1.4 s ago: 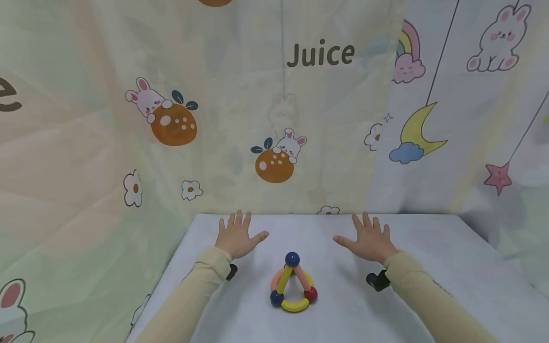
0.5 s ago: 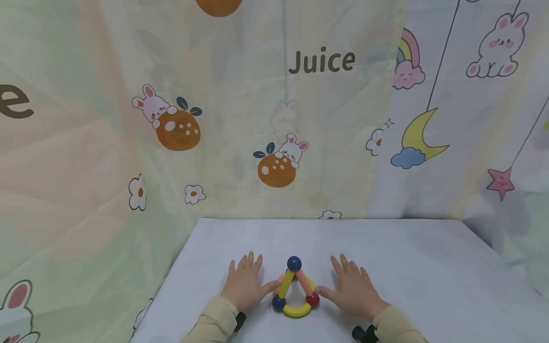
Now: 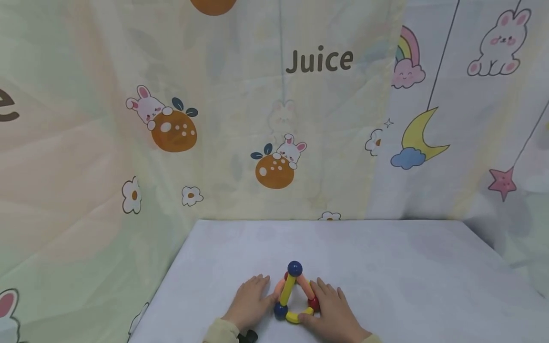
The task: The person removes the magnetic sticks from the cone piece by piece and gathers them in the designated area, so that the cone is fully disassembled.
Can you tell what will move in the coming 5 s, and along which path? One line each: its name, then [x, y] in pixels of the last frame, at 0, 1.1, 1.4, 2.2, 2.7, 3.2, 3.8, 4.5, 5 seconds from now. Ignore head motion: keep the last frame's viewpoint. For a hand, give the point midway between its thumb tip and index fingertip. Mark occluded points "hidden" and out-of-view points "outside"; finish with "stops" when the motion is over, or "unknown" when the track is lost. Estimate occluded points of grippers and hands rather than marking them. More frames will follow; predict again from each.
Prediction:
blue magnetic ball: [295, 269] [286, 269] [288, 272] [276, 283] [290, 272] [319, 263] [313, 258] [315, 263] [315, 263]
blue magnetic ball: [280, 311] [266, 301] [266, 303] hidden hidden hidden hidden [257, 309] [253, 306]
red magnetic ball: [314, 305] [301, 312] hidden hidden [292, 328] [291, 329] [291, 328] [286, 329] [282, 329]
red magnetic ball: [287, 276] [295, 277] hidden hidden [287, 291] stops
straight yellow magnetic stick: [287, 290] [276, 286] [278, 288] [270, 298] [266, 297] [260, 297] [261, 297] [240, 292] [234, 292]
straight pink magnetic stick: [305, 287] [294, 291] hidden hidden [283, 308] [279, 307] [279, 308] [276, 306] [275, 304]
curved yellow magnetic stick: [298, 317] [283, 317] [286, 320] hidden hidden [272, 332] [272, 332] [264, 329] [261, 327]
curved yellow magnetic stick: hidden [303, 289] [304, 291] [300, 301] [297, 308] stops
curved pink magnetic stick: [279, 288] hidden hidden hidden hidden hidden hidden [262, 297] [261, 294]
left hand: [276, 289] [280, 294] [283, 294] [287, 293] [281, 289] [276, 287] [277, 289] [256, 282] [230, 278]
right hand: [306, 302] [300, 285] [288, 275] [276, 287] [292, 272] [322, 264] [319, 261] [307, 272] [277, 283]

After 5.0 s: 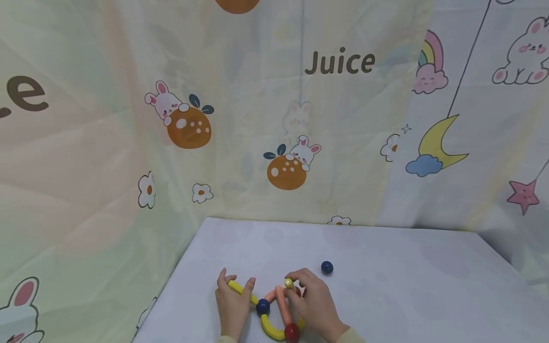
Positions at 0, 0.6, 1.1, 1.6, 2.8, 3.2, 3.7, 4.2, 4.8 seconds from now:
blue magnetic ball: [262, 307] [268, 302] [258, 304] [248, 306] [243, 306] [243, 306] [246, 301] [249, 297] [272, 297]
red magnetic ball: [292, 332] [290, 331] hidden hidden hidden hidden [265, 339] [267, 339] [297, 325]
red magnetic ball: [296, 293] [296, 293] [289, 301] [289, 308] [283, 305] [283, 305] [281, 304] [284, 302] [303, 288]
straight yellow magnetic stick: [243, 292] [243, 294] [237, 290] [234, 293] [229, 293] [229, 293] [227, 292] [228, 289] [246, 292]
straight yellow magnetic stick: [289, 284] [320, 293] [311, 314] [311, 311] [364, 282] [372, 273] stops
straight pink magnetic stick: [284, 306] [286, 306] hidden hidden hidden hidden hidden [264, 313] [287, 302]
curved yellow magnetic stick: [270, 329] [277, 331] hidden hidden hidden hidden hidden [254, 335] [279, 321]
curved yellow magnetic stick: [303, 312] [303, 313] [290, 324] [288, 330] [283, 328] [283, 328] [283, 327] [285, 325] [309, 309]
curved pink magnetic stick: [271, 295] hidden hidden hidden hidden hidden [272, 298] [271, 296] [289, 285]
left hand: [239, 277] [284, 294] [296, 310] [292, 308] [288, 307] [289, 308] [271, 290] [261, 294] [273, 299]
right hand: [287, 285] [326, 294] [316, 325] [317, 317] [374, 285] [382, 275] [382, 275] [389, 274] [327, 295]

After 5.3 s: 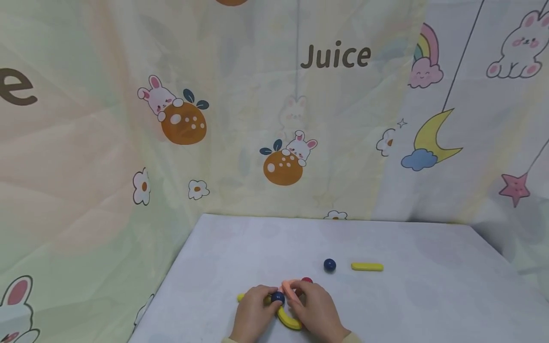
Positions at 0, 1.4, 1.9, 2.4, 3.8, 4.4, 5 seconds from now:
blue magnetic ball: [277, 298] [260, 281] [257, 282] [254, 281] [254, 281] [257, 277] [272, 288]
red magnetic ball: hidden [290, 298] [286, 300] [283, 298] [283, 298] [284, 291] [303, 283]
red magnetic ball: [307, 281] [286, 266] [284, 268] [281, 266] [281, 267] [282, 261] [283, 261]
straight yellow magnetic stick: [243, 298] [237, 287] [235, 285] [232, 283] [232, 284] [229, 280] [262, 296]
straight pink magnetic stick: [290, 293] [315, 304] [310, 307] [336, 297] [371, 280] stops
curved yellow magnetic stick: [287, 319] [275, 301] [274, 304] [272, 302] [272, 302] [267, 293] [289, 296]
curved yellow magnetic stick: hidden [296, 281] [294, 283] [290, 282] [290, 282] [291, 275] [298, 268]
left hand: [282, 300] [286, 297] [291, 302] [287, 300] [288, 300] [256, 284] [269, 296]
right hand: [288, 295] [325, 308] [319, 313] [348, 297] [386, 282] [379, 285] [323, 306]

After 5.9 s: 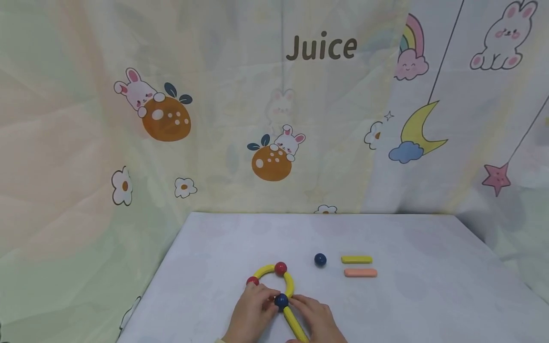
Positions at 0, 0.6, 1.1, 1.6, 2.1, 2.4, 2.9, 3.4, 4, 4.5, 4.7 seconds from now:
blue magnetic ball: [281, 301] [274, 300] [273, 298] [268, 295] [268, 294] [268, 294] [268, 294] [277, 296] [301, 315] [302, 316] [312, 310]
red magnetic ball: [280, 269] [269, 268] [268, 266] [263, 265] [262, 265] [262, 264] [262, 264] [269, 265] [297, 278] [302, 280] [297, 276]
red magnetic ball: [252, 282] [243, 286] [242, 284] [237, 283] [236, 283] [236, 283] [236, 283] [244, 285] [267, 293] [272, 289] [268, 286]
straight yellow magnetic stick: [295, 325] [299, 309] [298, 306] [334, 295] [362, 287] stops
curved yellow magnetic stick: [290, 284] [281, 283] [280, 282] [274, 278] [273, 278] [273, 278] [273, 277] [281, 279] [306, 290] [310, 292] [310, 287]
curved yellow magnetic stick: [264, 271] [253, 272] [253, 271] [247, 270] [246, 270] [247, 270] [247, 270] [253, 271] [279, 281] [285, 280] [280, 276]
left hand: [283, 303] [280, 305] [279, 301] [273, 298] [273, 298] [273, 298] [273, 298] [278, 300] [298, 316] [298, 321] [292, 318]
right hand: [285, 321] [302, 315] [306, 313] [344, 296] [373, 289] [376, 287] [380, 287] [371, 285] [298, 318] [297, 320] [307, 315]

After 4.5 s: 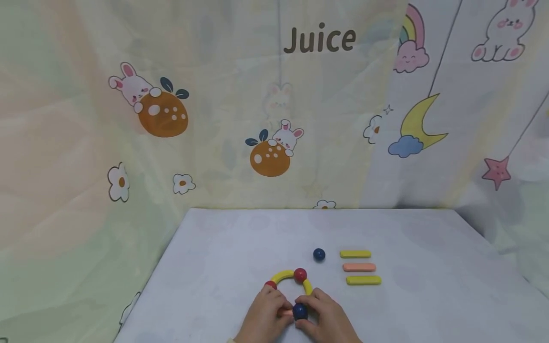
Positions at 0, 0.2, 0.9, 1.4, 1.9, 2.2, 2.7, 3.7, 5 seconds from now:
blue magnetic ball: [300, 312] [311, 306] [329, 299] [303, 317] [303, 304] [305, 277] [299, 260] stops
red magnetic ball: [300, 275] [296, 272] [295, 280] hidden hidden hidden hidden hidden [273, 282]
red magnetic ball: [270, 285] [266, 282] [262, 283] [232, 305] [219, 310] [219, 310] [218, 310] [240, 290] [235, 289]
curved yellow magnetic stick: [309, 288] [308, 283] [313, 283] [292, 303] [276, 296] [277, 297] [276, 298] [294, 286] [313, 276]
curved yellow magnetic stick: [283, 275] [278, 272] [279, 275] [244, 296] [231, 300] [230, 300] [230, 300] [251, 284] hidden
curved pink magnetic stick: [287, 311] [281, 309] [249, 285] [210, 312] [196, 318] [196, 317] [196, 317] [220, 293] [217, 300]
left hand: [296, 317] [290, 314] [247, 287] [290, 305] [276, 297] [277, 298] [277, 299] [294, 285] [279, 282]
right hand: [296, 316] [306, 310] [318, 296] [297, 317] [301, 305] [307, 279] [302, 261] [298, 287] [323, 278]

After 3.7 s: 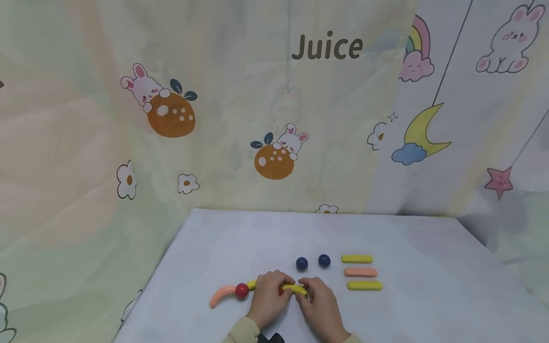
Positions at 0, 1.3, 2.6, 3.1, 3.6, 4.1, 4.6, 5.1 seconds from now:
red magnetic ball: hidden [275, 284] [282, 285] [285, 286] [287, 285] [294, 279] [311, 246] [303, 253]
curved yellow magnetic stick: [295, 289] [315, 279] [342, 299] [342, 299] [342, 299] [342, 299] hidden hidden
curved yellow magnetic stick: [252, 285] hidden [272, 286] [272, 284] [268, 283] stops
curved pink magnetic stick: [221, 293] [218, 300] [223, 298] [226, 299] [226, 307] stops
left hand: [295, 287] [281, 284] [280, 283] [277, 274] [268, 285] stops
right hand: [299, 290] [324, 281] [292, 290] [285, 288] [287, 286] [295, 280] [312, 248] [304, 255]

